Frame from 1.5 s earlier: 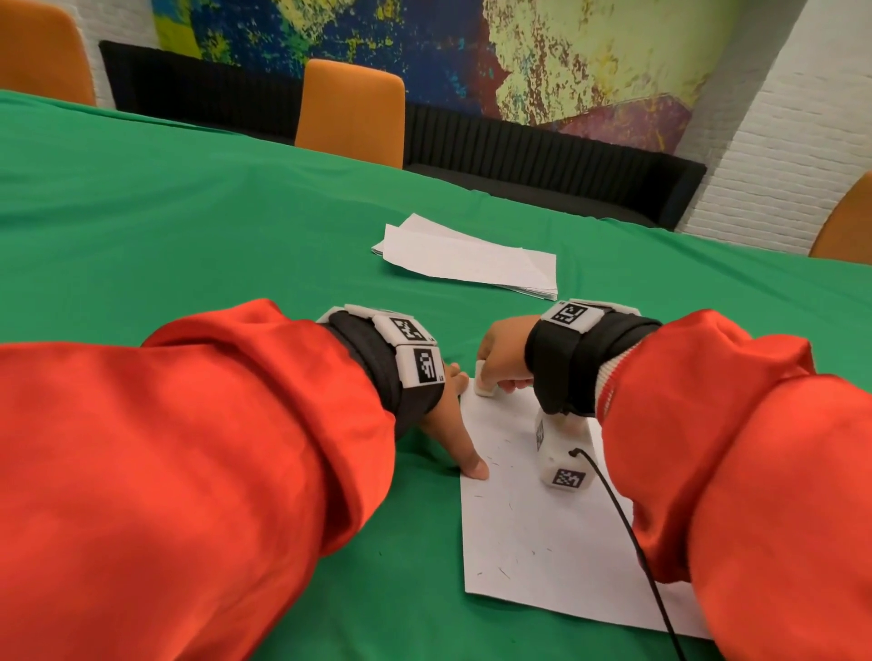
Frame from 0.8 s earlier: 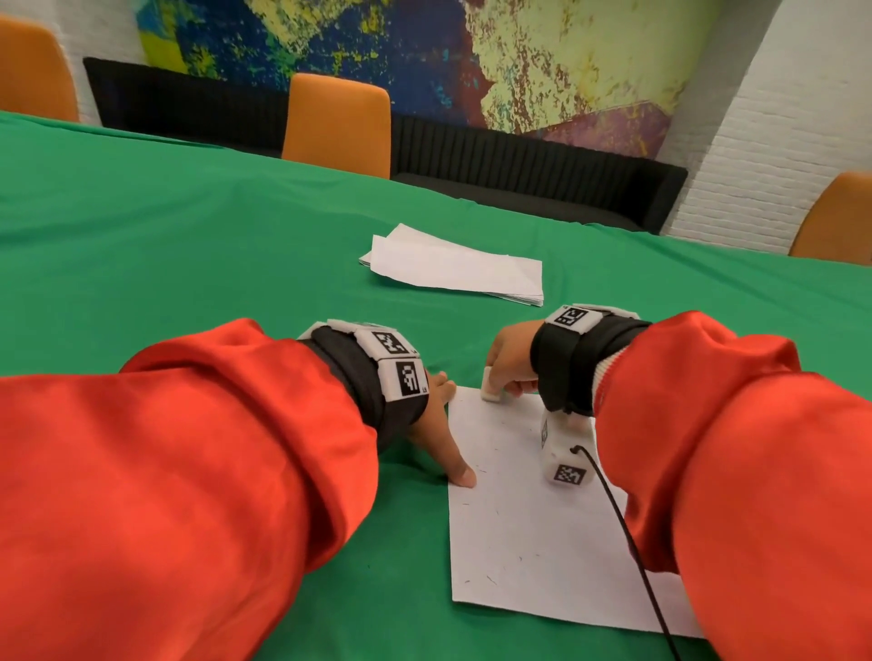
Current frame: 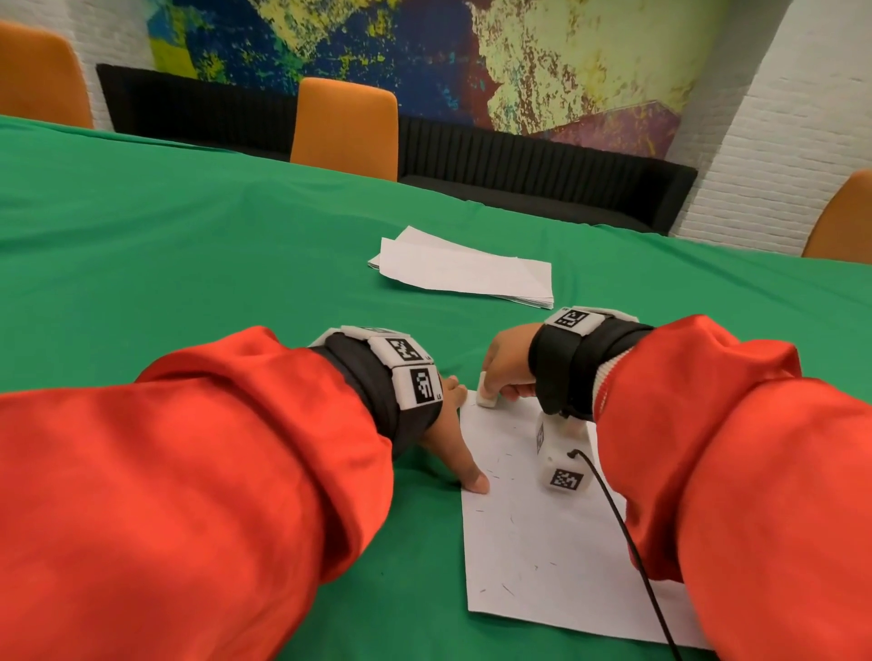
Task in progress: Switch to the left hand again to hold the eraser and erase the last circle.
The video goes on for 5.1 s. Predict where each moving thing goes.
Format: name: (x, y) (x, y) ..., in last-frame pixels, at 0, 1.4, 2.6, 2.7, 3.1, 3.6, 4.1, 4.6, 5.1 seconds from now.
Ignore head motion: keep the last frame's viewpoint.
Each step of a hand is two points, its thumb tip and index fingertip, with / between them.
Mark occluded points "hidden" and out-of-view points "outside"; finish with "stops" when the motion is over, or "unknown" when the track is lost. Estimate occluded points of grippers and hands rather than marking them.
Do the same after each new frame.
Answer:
white paper sheet: (559, 532) (624, 523) (609, 512) (609, 512) (609, 512) (609, 512) (609, 512) (633, 495) (669, 522)
white rectangular eraser: (485, 391) (629, 452) (628, 452) (627, 451) (628, 452) (628, 453) (628, 453) (666, 574) (675, 585)
left hand: (485, 477)/(466, 389) (587, 488)/(563, 404) (587, 435)/(538, 364) (595, 482)/(546, 402) (560, 463)/(507, 372) (536, 470)/(474, 371) (498, 507)/(412, 425) (607, 597)/(550, 493) (663, 622)/(564, 473)
right hand: (487, 395)/(504, 399) (631, 443)/(622, 435) (634, 441)/(624, 421) (631, 440)/(623, 421) (633, 442)/(625, 425) (628, 441)/(623, 423) (631, 445)/(629, 441) (661, 564)/(653, 542) (674, 581)/(657, 550)

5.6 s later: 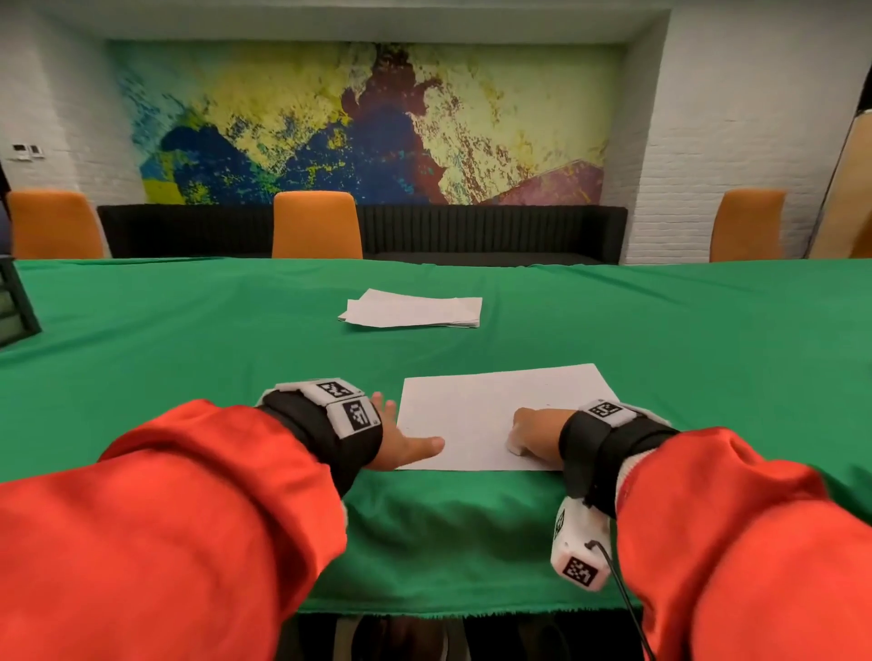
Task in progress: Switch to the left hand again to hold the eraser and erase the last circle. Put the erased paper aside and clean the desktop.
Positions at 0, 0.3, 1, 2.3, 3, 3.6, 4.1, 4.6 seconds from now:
white paper sheet: (501, 412) (501, 412) (500, 416) (483, 432) (478, 431) (476, 436) (446, 424) (419, 441)
white rectangular eraser: (514, 444) (516, 442) (516, 445) (503, 393) (403, 369) stops
left hand: (438, 447)/(387, 401) (493, 480)/(447, 431) (436, 437)/(382, 416) (406, 487)/(416, 445) (386, 506)/(414, 451) (358, 495)/(398, 435) (334, 419)/(364, 432) (383, 495)/(381, 428)
right hand: (520, 441)/(521, 428) (521, 447)/(518, 444) (519, 447)/(513, 436) (498, 399)/(502, 402) (451, 378)/(459, 366) (470, 469)/(470, 441) (475, 439)/(480, 416) (439, 466)/(435, 442)

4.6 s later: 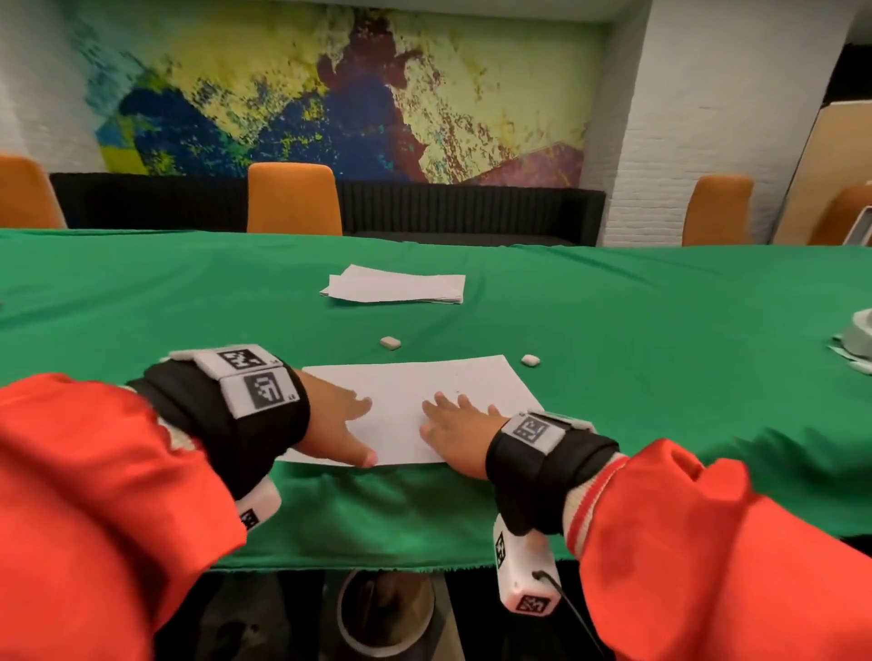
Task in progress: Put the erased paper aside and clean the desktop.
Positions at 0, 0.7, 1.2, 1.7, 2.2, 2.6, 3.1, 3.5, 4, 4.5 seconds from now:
white paper sheet: (409, 408) (402, 409) (391, 408) (389, 410) (407, 409) (402, 407) (399, 407) (398, 406) (414, 415) (407, 290)
left hand: (376, 457)/(371, 395) (364, 483)/(362, 431) (368, 488)/(362, 434) (366, 483)/(363, 430) (366, 482)/(363, 431) (367, 487)/(363, 434) (364, 485)/(362, 434) (360, 467)/(355, 432) (323, 433)/(304, 372) (330, 248)/(380, 233)
right hand: (429, 431)/(424, 410) (433, 433)/(421, 409) (408, 415)/(394, 398) (386, 380)/(401, 370) (426, 376)/(456, 377) (450, 367)/(482, 372) (460, 360)/(490, 361) (462, 366)/(488, 365) (512, 413)/(536, 408) (500, 353)/(535, 333)

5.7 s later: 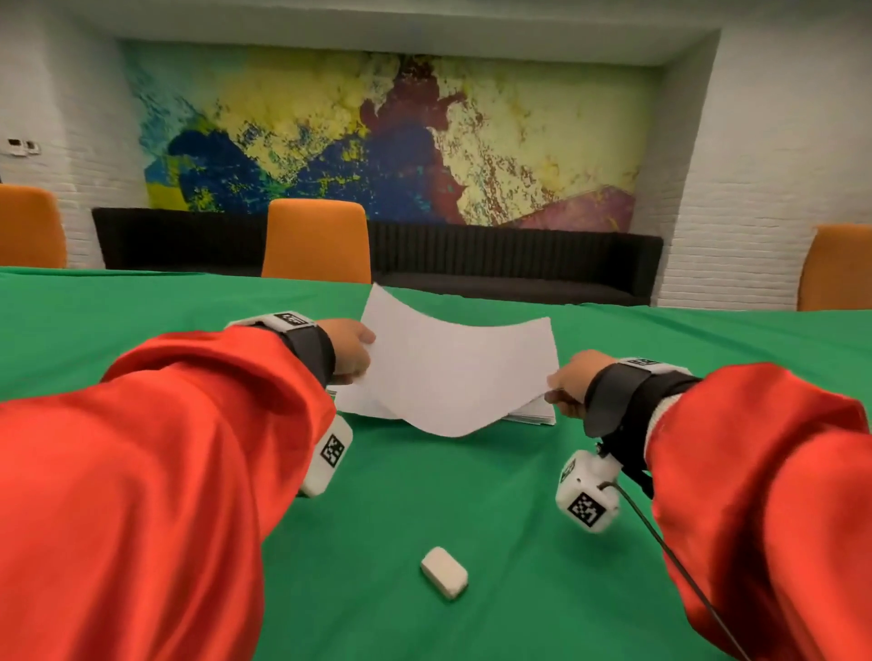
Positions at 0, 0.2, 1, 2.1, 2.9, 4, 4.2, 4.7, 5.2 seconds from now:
white paper sheet: (456, 371) (448, 388) stops
white rectangular eraser: (444, 572) (444, 572) (456, 571) (408, 447) stops
small white eraser: hidden hidden outside (541, 446) stops
left hand: (355, 364)/(374, 341) (351, 385)/(366, 364) (448, 604)/(468, 569) (482, 643)/(485, 571) unknown
right hand: (550, 388)/(553, 384) (541, 385)/(552, 384) outside (794, 540)/(756, 473) unknown

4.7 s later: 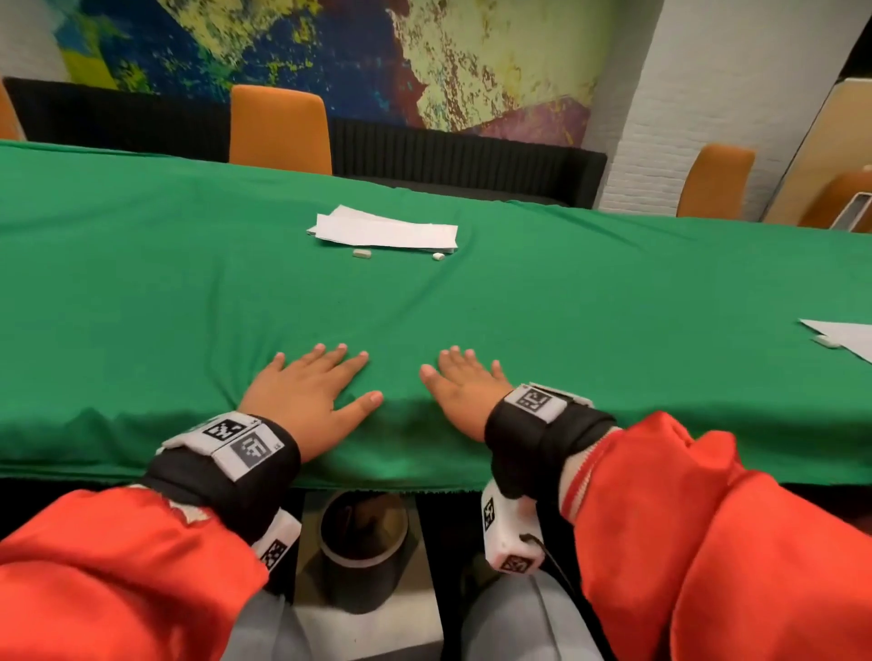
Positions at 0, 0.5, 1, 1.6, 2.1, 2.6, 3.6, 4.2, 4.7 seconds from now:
left hand: (384, 398)/(370, 349) (388, 391)/(371, 345) (352, 361)/(343, 336) (397, 390)/(358, 334) (411, 373)/(375, 321) (321, 365)/(263, 331) (217, 383)/(220, 350) (230, 357)/(226, 346) (211, 344)/(221, 319)
right hand: (427, 373)/(441, 352) (467, 372)/(472, 358) (458, 341)/(495, 346) (514, 313)/(526, 309) (559, 364)/(578, 343) (558, 362)/(579, 342) (276, 353)/(282, 324) (232, 356)/(244, 337) (256, 318)/(272, 311)

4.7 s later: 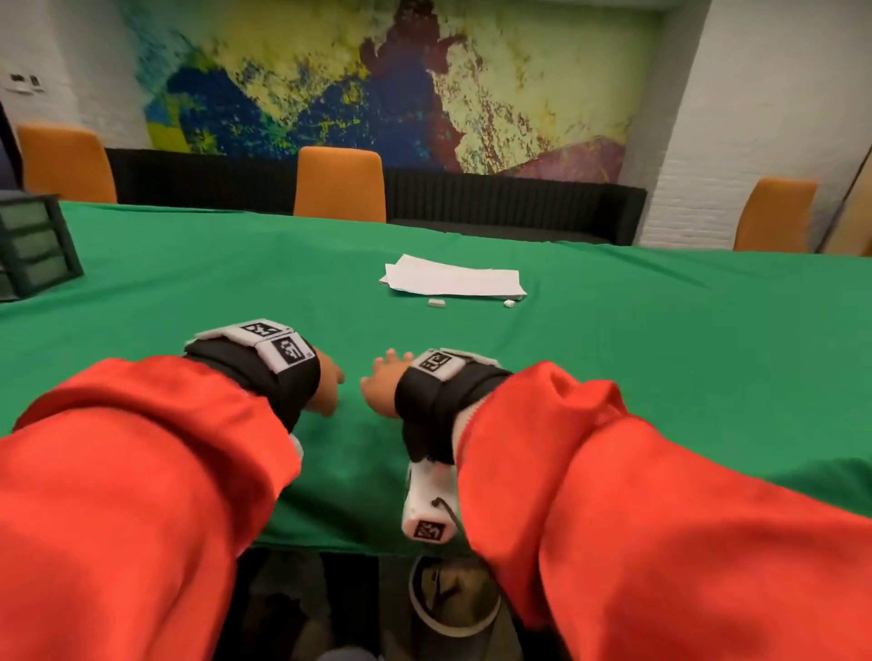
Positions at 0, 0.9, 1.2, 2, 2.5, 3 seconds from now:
left hand: (333, 404)/(334, 377) (331, 396)/(317, 387) (351, 343)/(352, 334) (372, 347)/(375, 338) unknown
right hand: (376, 378)/(382, 369) (420, 414)/(445, 414) (438, 319)/(436, 299) (431, 361)/(417, 346) (386, 366)/(369, 352) (398, 359)/(376, 355)

